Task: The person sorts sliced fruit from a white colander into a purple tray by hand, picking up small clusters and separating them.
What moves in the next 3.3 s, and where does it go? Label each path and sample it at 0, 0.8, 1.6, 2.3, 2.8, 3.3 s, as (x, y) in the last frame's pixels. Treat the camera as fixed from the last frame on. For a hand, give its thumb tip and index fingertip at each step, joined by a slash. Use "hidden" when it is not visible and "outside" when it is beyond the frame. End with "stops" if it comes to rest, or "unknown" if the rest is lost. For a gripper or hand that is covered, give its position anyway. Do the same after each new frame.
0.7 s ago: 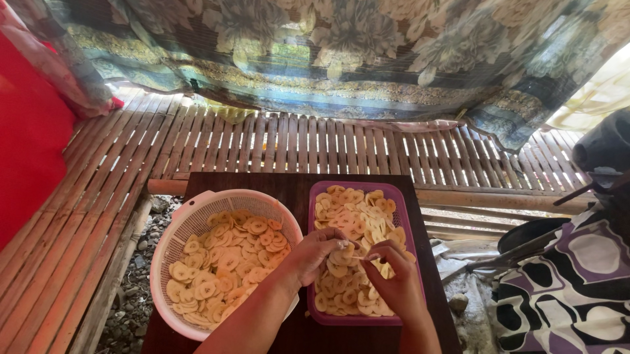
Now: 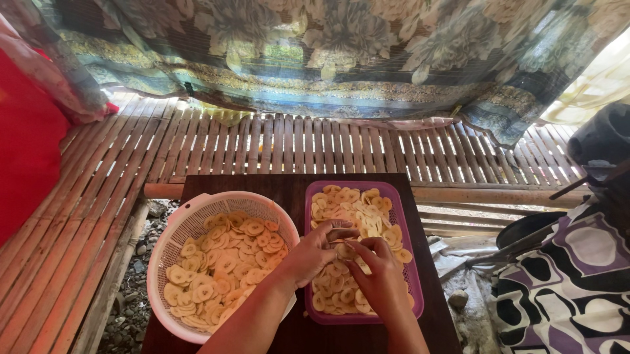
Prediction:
small cluster of banana slices: (345, 250) (355, 250) (366, 249) (365, 257) hidden hidden
left hand: (349, 246)/(353, 227) (348, 250)/(350, 219) (353, 247)/(346, 245) (364, 260)/(353, 253) (252, 230)/(253, 213) (207, 269)/(208, 243)
right hand: (347, 262)/(350, 242) (376, 248)/(378, 238) (389, 249)/(390, 245) (374, 258)/(374, 256) (383, 256)/(382, 249) (380, 258)/(379, 253)

